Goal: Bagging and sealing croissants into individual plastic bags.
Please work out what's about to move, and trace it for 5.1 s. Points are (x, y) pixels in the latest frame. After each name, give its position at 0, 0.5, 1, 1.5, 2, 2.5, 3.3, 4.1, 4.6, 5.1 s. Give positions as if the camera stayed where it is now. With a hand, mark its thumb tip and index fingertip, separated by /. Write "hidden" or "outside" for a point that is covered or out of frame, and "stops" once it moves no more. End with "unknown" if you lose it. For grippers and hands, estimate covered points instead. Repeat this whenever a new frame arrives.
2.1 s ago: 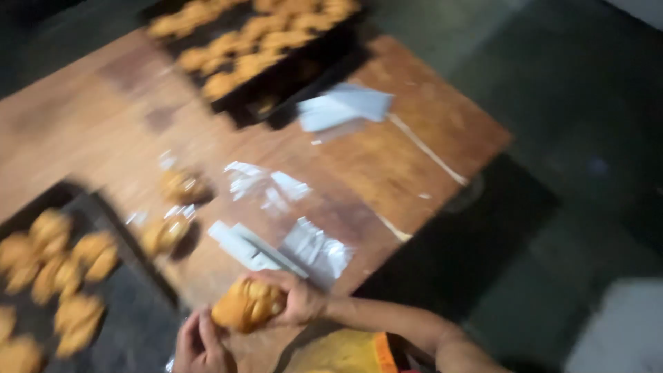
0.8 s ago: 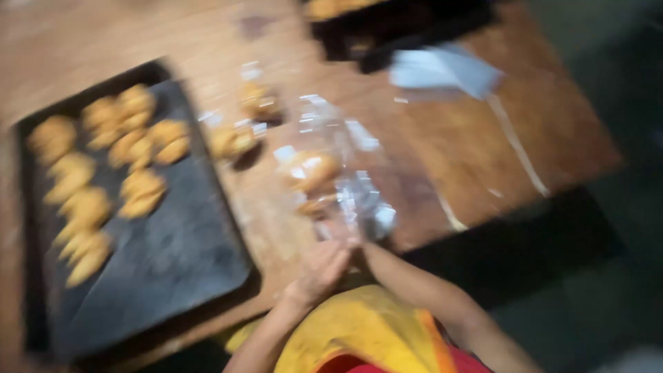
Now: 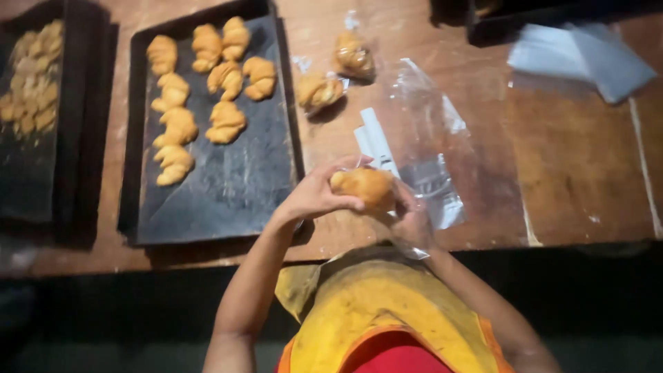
pair of croissants: (364, 188) (358, 191) (361, 198) (344, 233) (356, 230) (348, 261) (346, 264) (355, 230) (363, 184) hidden
clear plastic bag: (375, 197) (362, 197) (360, 202) (336, 229) (346, 228) (329, 268) (333, 266) (341, 233) (355, 183) hidden
left hand: (363, 211)/(368, 159) (344, 212)/(361, 173) (339, 206)/(359, 191) (346, 213)/(348, 206) (363, 261)/(361, 193) (367, 250)/(378, 245) (375, 249)/(378, 257) (380, 210)/(383, 216) (374, 156)/(362, 150) (372, 161)/(371, 151)
right hand: (365, 212)/(373, 176) (381, 208)/(383, 178) (369, 187)/(367, 168) (335, 234)/(343, 183) (342, 209)/(339, 203) (365, 256)/(331, 237) (391, 238)/(362, 232) (390, 216)/(388, 206) (390, 144)/(391, 149) (389, 142)/(390, 147)

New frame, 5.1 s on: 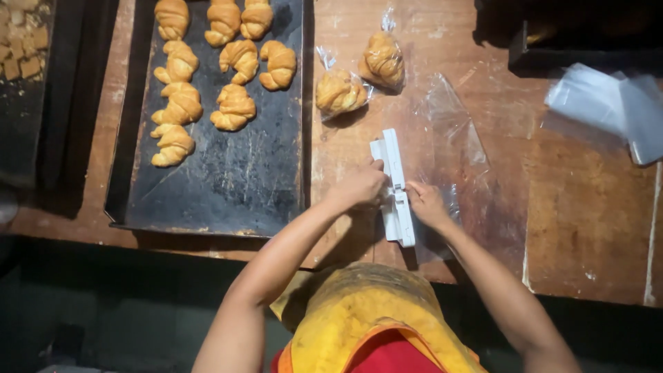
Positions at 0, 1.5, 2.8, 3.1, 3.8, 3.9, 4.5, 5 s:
clear plastic bag: (451, 126) (494, 147) (317, 225) (297, 229) (227, 99) (268, 109) (242, 92) (257, 159)
golden croissant: (233, 107) (233, 107) (233, 107) (233, 107) (233, 107) (233, 107) (216, 140) (208, 228)
golden croissant: (278, 64) (278, 64) (278, 64) (278, 64) (278, 64) (278, 64) (246, 145) (221, 224)
left hand: (385, 203)/(385, 190) (298, 187)/(294, 168) (277, 212)/(285, 205) (271, 208)/(259, 212) (187, 136)/(194, 138) (216, 129)/(221, 121) (191, 116)/(216, 114) (242, 190)/(263, 201)
right hand: (405, 184)/(403, 188) (486, 173)/(494, 169) (320, 363)/(325, 361) unknown

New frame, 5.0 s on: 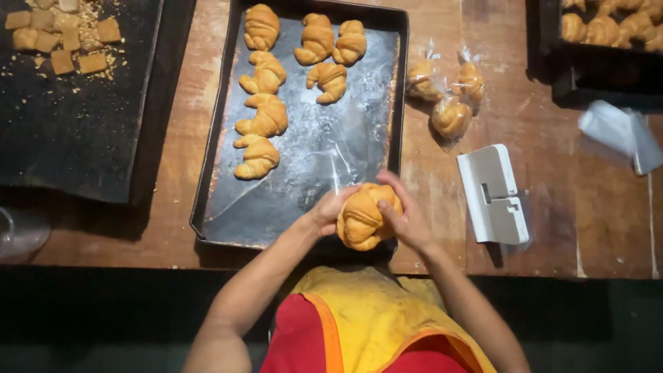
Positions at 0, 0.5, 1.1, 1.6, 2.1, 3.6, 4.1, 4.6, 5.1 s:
white bag sealer: (494, 195) (494, 195) (494, 195) (494, 195) (494, 195) (485, 188) (447, 210) (473, 202) (473, 202)
clear plastic bag: (334, 164) (343, 174) (341, 192) (367, 205) (392, 210) (369, 208) (393, 204) (408, 235) (398, 260)
golden croissant: (352, 220) (366, 235) (405, 241) (386, 230) (379, 203) (356, 203) (378, 202) (401, 235) (380, 271)
golden croissant: (371, 212) (385, 228) (419, 237) (400, 225) (392, 203) (368, 204) (391, 203) (413, 236) (391, 271)
left hand: (363, 184)/(383, 192) (367, 197)/(386, 206) (320, 167)/(319, 163) (362, 191)/(364, 184) (400, 239)/(409, 225) (338, 201)/(357, 203) (361, 201)/(366, 207) (385, 229)/(386, 209) (405, 275)/(405, 267)
right hand: (377, 207)/(377, 184) (406, 223)/(399, 206) (409, 264)/(430, 227) (383, 247)/(416, 214) (396, 222)/(411, 199) (492, 200)/(515, 187) (426, 235)/(468, 209) (428, 219)/(425, 216) (426, 220)/(427, 216)

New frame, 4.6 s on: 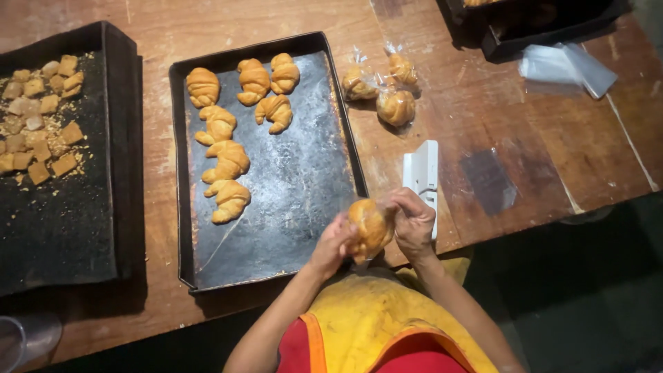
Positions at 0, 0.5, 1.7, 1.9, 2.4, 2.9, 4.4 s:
clear plastic bag: (371, 226) (366, 254) (340, 270) (340, 279) (368, 249) (387, 202) (366, 117)
clear plastic bag: (489, 181) (489, 181) (489, 181) (489, 181) (489, 181) (489, 181) (479, 171)
golden croissant: (365, 228) (353, 269) (330, 276) (331, 281) (362, 252) hidden (364, 119)
golden croissant: (375, 225) (363, 266) (348, 270) (347, 278) (372, 251) hidden (371, 118)
black baking tray of croissants: (269, 161) (269, 161) (269, 161) (269, 161) (269, 161) (269, 161) (234, 159)
left hand: (354, 227)/(356, 208) (389, 265)/(390, 258) (373, 260)/(372, 259) (376, 271)/(371, 267) (398, 228)/(402, 228) (419, 186)/(417, 182) (350, 208)/(352, 194)
right hand: (387, 205)/(384, 203) (387, 207)/(388, 202) (387, 249)/(370, 236) (386, 261)/(380, 254) (406, 234)/(415, 209) (437, 185)/(435, 196) (482, 196)/(488, 192)

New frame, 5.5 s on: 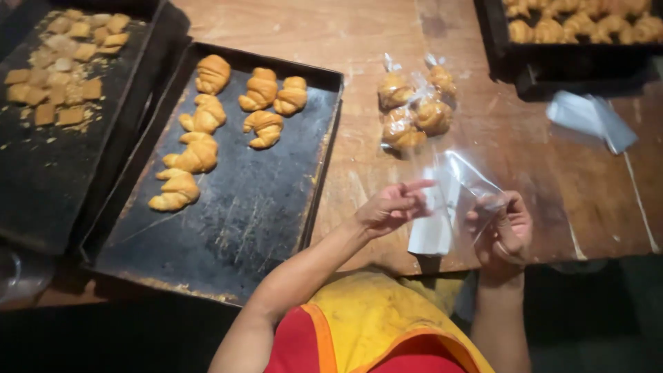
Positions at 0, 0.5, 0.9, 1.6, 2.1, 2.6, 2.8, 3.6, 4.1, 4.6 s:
clear plastic bag: (463, 197) (473, 210) (511, 221) (509, 233) (454, 194) (271, 113) (233, 47) (212, 70) (256, 113) (318, 125)
golden croissant: (263, 128) (263, 128) (263, 128) (263, 128) (263, 128) (263, 128) (263, 128) (275, 96) (321, 123) (389, 153)
golden croissant: (290, 95) (290, 95) (290, 95) (290, 95) (290, 95) (290, 95) (290, 95) (284, 87) (337, 120) (400, 147)
left hand: (412, 201)/(430, 184) (422, 213)/(426, 209) (387, 241)/(409, 206) (393, 239)/(397, 230) (387, 216)/(381, 215) (267, 145)/(260, 147) (252, 104)/(255, 98) (254, 123)/(266, 125) (290, 136)/(302, 150) (291, 148)/(286, 149)
right hand: (504, 209)/(500, 205) (462, 233)/(502, 204) (430, 210)/(427, 205) (460, 217)/(457, 213) (409, 219)/(426, 204) (362, 136)/(364, 136) (308, 89)/(295, 69) (292, 101)/(300, 94) (317, 154)/(357, 107) (379, 167)/(398, 147)

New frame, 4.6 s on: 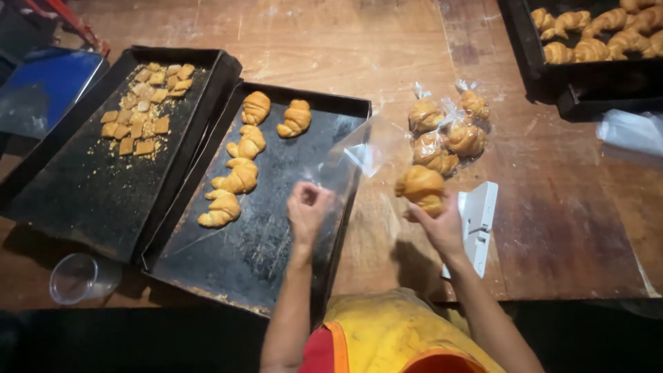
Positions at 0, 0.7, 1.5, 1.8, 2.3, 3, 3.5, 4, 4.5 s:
clear plastic bag: (347, 166) (362, 198) (392, 191) (409, 193) (388, 214) (369, 212) (381, 236) (381, 258) (365, 280)
golden croissant: (417, 191) (384, 215) (389, 196) (402, 198) (373, 207) (349, 205) (373, 245) (371, 268) (357, 286)
golden croissant: (428, 185) (397, 208) (406, 195) (416, 195) (387, 206) (363, 201) (381, 243) (380, 267) (369, 283)
left hand: (327, 189)/(322, 190) (354, 180)/(353, 171) (415, 242)/(421, 230) (415, 252)/(422, 238) (405, 241)/(403, 226) (340, 217)/(364, 197) (384, 264)/(372, 211) (398, 263)/(407, 262) (394, 291)/(396, 285)
right hand: (411, 206)/(430, 186) (386, 245)/(404, 197) (414, 211)/(407, 204) (418, 211)/(406, 204) (383, 233)/(385, 217) (424, 239)/(432, 199) (382, 225)/(383, 223) (396, 227)/(400, 215) (410, 274)/(396, 261)

